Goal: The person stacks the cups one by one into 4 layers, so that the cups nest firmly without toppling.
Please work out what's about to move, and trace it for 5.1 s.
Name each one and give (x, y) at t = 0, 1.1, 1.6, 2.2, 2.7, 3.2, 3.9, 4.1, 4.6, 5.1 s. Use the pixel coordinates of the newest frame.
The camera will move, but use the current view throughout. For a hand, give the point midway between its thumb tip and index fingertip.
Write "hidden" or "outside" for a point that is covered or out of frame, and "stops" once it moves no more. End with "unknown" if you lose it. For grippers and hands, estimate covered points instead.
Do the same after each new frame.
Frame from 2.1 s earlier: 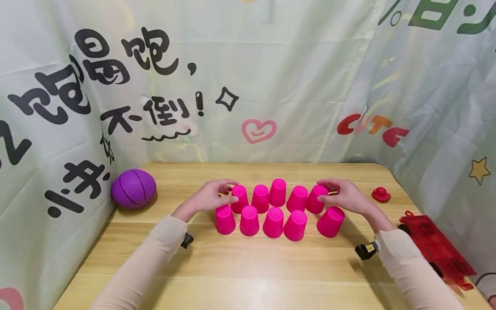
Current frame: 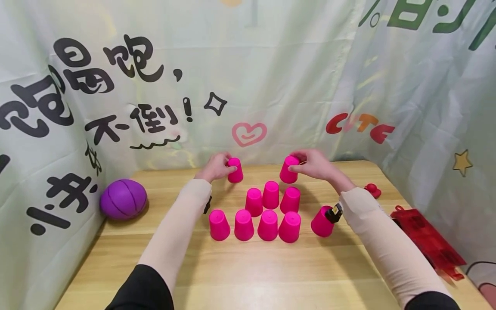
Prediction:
pink plastic cup: (289, 170) (260, 165) (253, 169) stops
pink plastic cup: (219, 225) (219, 225) (219, 225) (219, 225) (219, 225) (219, 225) (218, 224) (218, 224) (218, 224) (214, 210)
left hand: (238, 165) (231, 162) (225, 178) (221, 195) (217, 205) (219, 211) (221, 218) (220, 219) (222, 220) (218, 206)
right hand: (294, 163) (262, 158) (255, 162) (255, 164) (254, 165) (253, 165) (269, 151) (280, 148) (310, 167) (329, 192)

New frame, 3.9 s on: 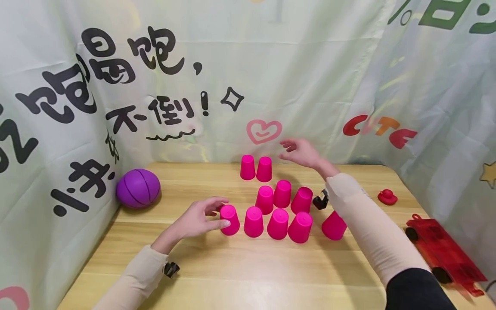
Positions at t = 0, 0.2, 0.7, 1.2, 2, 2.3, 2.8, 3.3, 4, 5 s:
pink plastic cup: (229, 220) (229, 220) (229, 219) (226, 205) (224, 180) (228, 174) (229, 168) stops
pink plastic cup: (334, 226) (334, 226) (334, 226) (334, 226) (334, 226) (334, 226) (337, 227) (338, 227) (337, 225) (337, 208)
left hand: (233, 214) (232, 214) (233, 216) (231, 201) (229, 174) (232, 168) (233, 162) (234, 162) (234, 161) (224, 163)
right hand: (284, 150) (295, 147) (326, 168) (344, 194) (347, 210) (347, 212) (347, 217) (344, 223) (341, 226) (343, 208)

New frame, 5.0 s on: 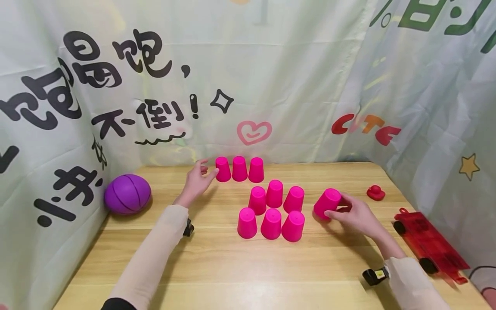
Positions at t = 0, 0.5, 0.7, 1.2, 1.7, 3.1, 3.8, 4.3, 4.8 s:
pink plastic cup: (326, 205) (321, 183) (315, 179) (298, 169) (286, 169) (274, 170) stops
left hand: (215, 165) (216, 175) (221, 180) (234, 196) (246, 212) (253, 221) (254, 220) (254, 220) (247, 213)
right hand: (333, 205) (327, 186) (319, 180) (302, 172) (291, 171) (278, 172) (278, 173) (280, 170) (294, 170)

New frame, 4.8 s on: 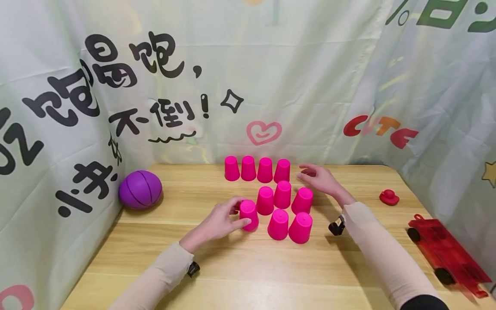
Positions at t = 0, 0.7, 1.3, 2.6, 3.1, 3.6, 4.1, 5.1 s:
pink plastic cup: (249, 215) (239, 180) (237, 161) (239, 149) stops
pink plastic cup: (302, 201) (302, 201) (302, 201) (302, 201) (302, 201) (302, 201) (305, 197) (295, 164)
left hand: (254, 213) (245, 178) (244, 158) (244, 146) (245, 146) (245, 145) (236, 150) (251, 187)
right hand: (303, 171) (312, 182) (309, 195) (308, 198) unknown

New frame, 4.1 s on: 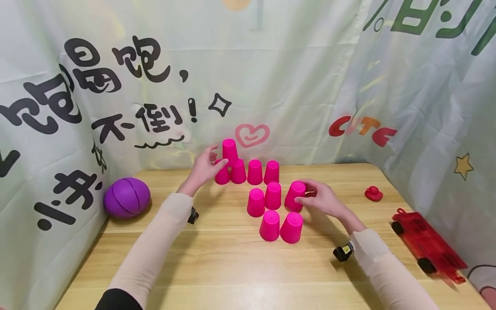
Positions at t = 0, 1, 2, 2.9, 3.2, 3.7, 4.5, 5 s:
pink plastic cup: (295, 196) (284, 165) (266, 156) stops
pink plastic cup: (256, 202) (256, 202) (256, 202) (257, 203) (257, 203) (257, 202) (249, 182) (247, 167)
left hand: (226, 153) (241, 189) (261, 199) (263, 200) (264, 200) (263, 200) (255, 178) (253, 163)
right hand: (300, 192) (287, 160) (269, 152) (270, 151) (270, 151) (270, 151) (287, 155) (287, 180)

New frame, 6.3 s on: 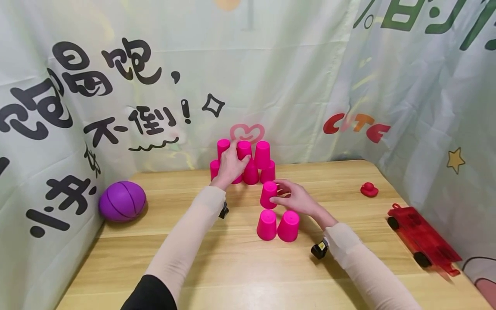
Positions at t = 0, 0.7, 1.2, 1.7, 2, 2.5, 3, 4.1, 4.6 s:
pink plastic cup: (269, 195) (268, 195) (268, 194) (270, 185) (272, 178) (272, 162) (265, 142) (256, 132) (254, 132)
left hand: (249, 147) (249, 145) (248, 142) (247, 147) (247, 165) (256, 194) (260, 212) (271, 224) (272, 225)
right hand: (276, 192) (273, 191) (272, 191) (275, 182) (277, 174) (275, 158) (269, 140) (258, 128) (257, 128)

